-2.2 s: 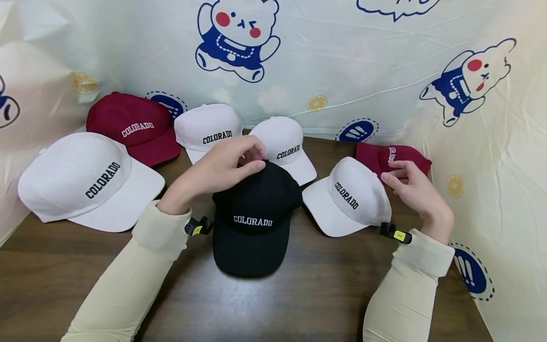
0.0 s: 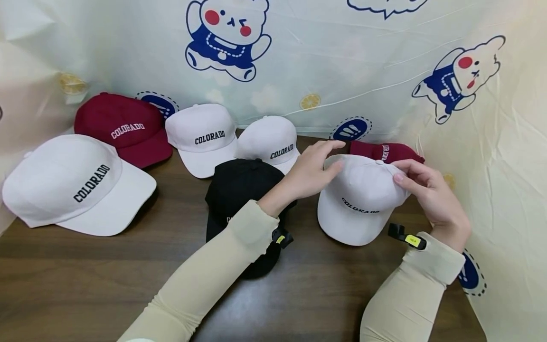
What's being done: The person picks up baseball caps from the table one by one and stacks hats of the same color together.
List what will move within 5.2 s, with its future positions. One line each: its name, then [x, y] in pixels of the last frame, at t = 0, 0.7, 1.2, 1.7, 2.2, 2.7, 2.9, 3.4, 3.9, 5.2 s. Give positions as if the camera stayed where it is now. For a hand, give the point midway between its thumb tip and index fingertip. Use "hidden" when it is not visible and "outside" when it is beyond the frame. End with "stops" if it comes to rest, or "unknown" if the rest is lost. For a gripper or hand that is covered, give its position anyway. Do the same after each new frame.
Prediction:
white Colorado baseball cap: [361, 199] [358, 213] [352, 212] [348, 213] [342, 214] [343, 215] stops
left hand: [338, 154] [342, 180] [336, 166] [333, 170] [324, 173] [319, 175] [318, 176] [319, 152] [273, 117] [244, 141]
right hand: [386, 172] [381, 176] [375, 177] [367, 179] [358, 182] [358, 182] [358, 181] [366, 170] [365, 155] [313, 160]

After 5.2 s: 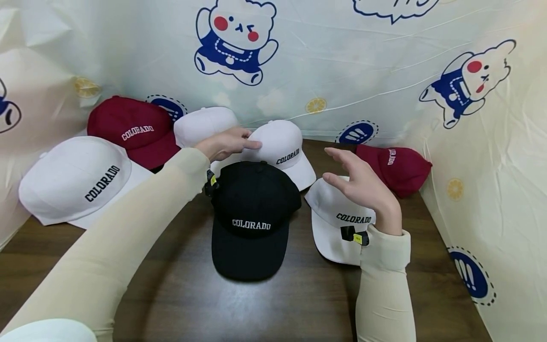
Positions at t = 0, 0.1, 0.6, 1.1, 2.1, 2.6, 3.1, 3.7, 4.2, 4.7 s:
white Colorado baseball cap: [280, 152] [280, 151] [275, 136] [295, 116] [319, 164] [325, 188] [340, 205] [357, 221] [350, 221] [348, 218]
left hand: [251, 144] [250, 142] [262, 120] [273, 97] [299, 126] [306, 153] [319, 168] [334, 183] [329, 187] [321, 180]
right hand: [318, 163] [319, 163] [322, 162] [333, 156] [358, 148] [356, 159] [367, 176] [386, 192] [376, 197] [370, 193]

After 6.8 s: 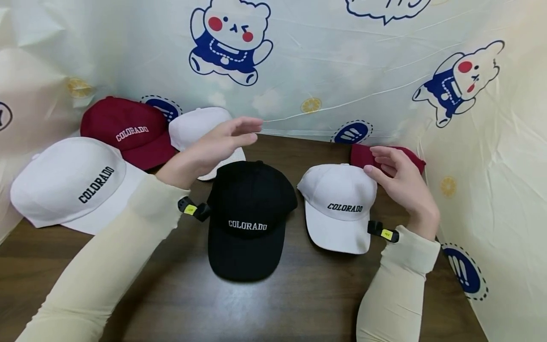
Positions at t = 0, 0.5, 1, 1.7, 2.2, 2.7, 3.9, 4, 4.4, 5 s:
white Colorado baseball cap: [200, 130] [200, 130] [200, 130] [200, 130] [220, 143] [214, 141] [223, 101] [218, 94] [213, 96] [267, 144]
left hand: [251, 129] [214, 119] [185, 113] [171, 120] [174, 124] [173, 128] [153, 91] [151, 87] [161, 89] [221, 122]
right hand: [362, 159] [339, 148] [308, 151] [276, 162] [273, 165] [271, 163] [282, 160] [284, 158] [297, 151] [314, 143]

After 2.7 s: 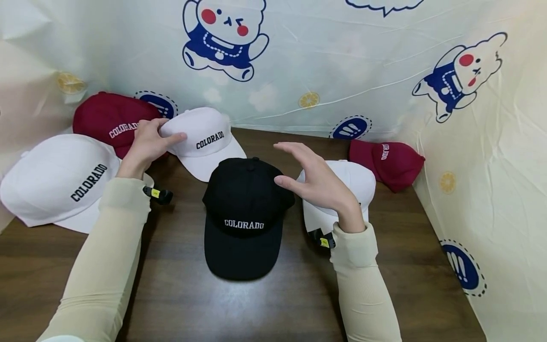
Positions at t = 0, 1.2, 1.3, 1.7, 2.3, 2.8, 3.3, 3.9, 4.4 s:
white Colorado baseball cap: [203, 143] [182, 100] [179, 96] [184, 99] [259, 149] [282, 177] [298, 190] [339, 207] [343, 209]
left hand: [167, 126] [144, 88] [141, 84] [151, 86] [215, 120] [246, 147] [266, 155] [315, 169] [322, 174]
right hand: [268, 162] [278, 159] [281, 156] [294, 149] [311, 141] [312, 142] [325, 150] [369, 175] [370, 184]

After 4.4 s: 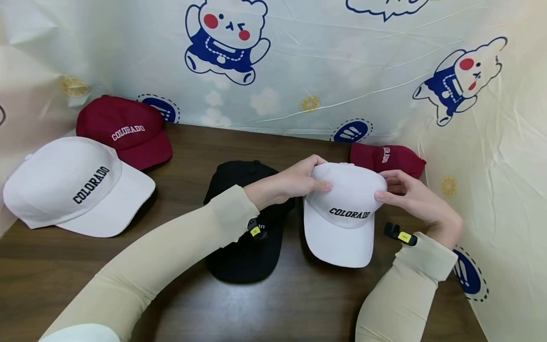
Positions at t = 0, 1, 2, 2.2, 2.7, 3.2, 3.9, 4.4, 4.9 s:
white Colorado baseball cap: [344, 212] [341, 212] [340, 205] [341, 204] [347, 193] stops
right hand: [371, 186] [366, 187] [361, 179] [362, 179] [362, 172] [352, 163] [313, 158] [282, 161] [265, 169]

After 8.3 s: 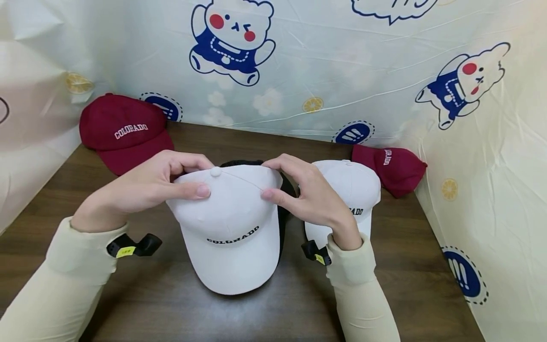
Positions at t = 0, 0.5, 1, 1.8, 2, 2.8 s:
white Colorado baseball cap: [229, 224] [247, 221] [283, 211] [344, 209] stops
left hand: [204, 185] [216, 187] [251, 175] [330, 164] [336, 165] [334, 170]
right hand: [254, 183] [273, 186] [316, 175] [376, 175] [380, 172] [374, 179]

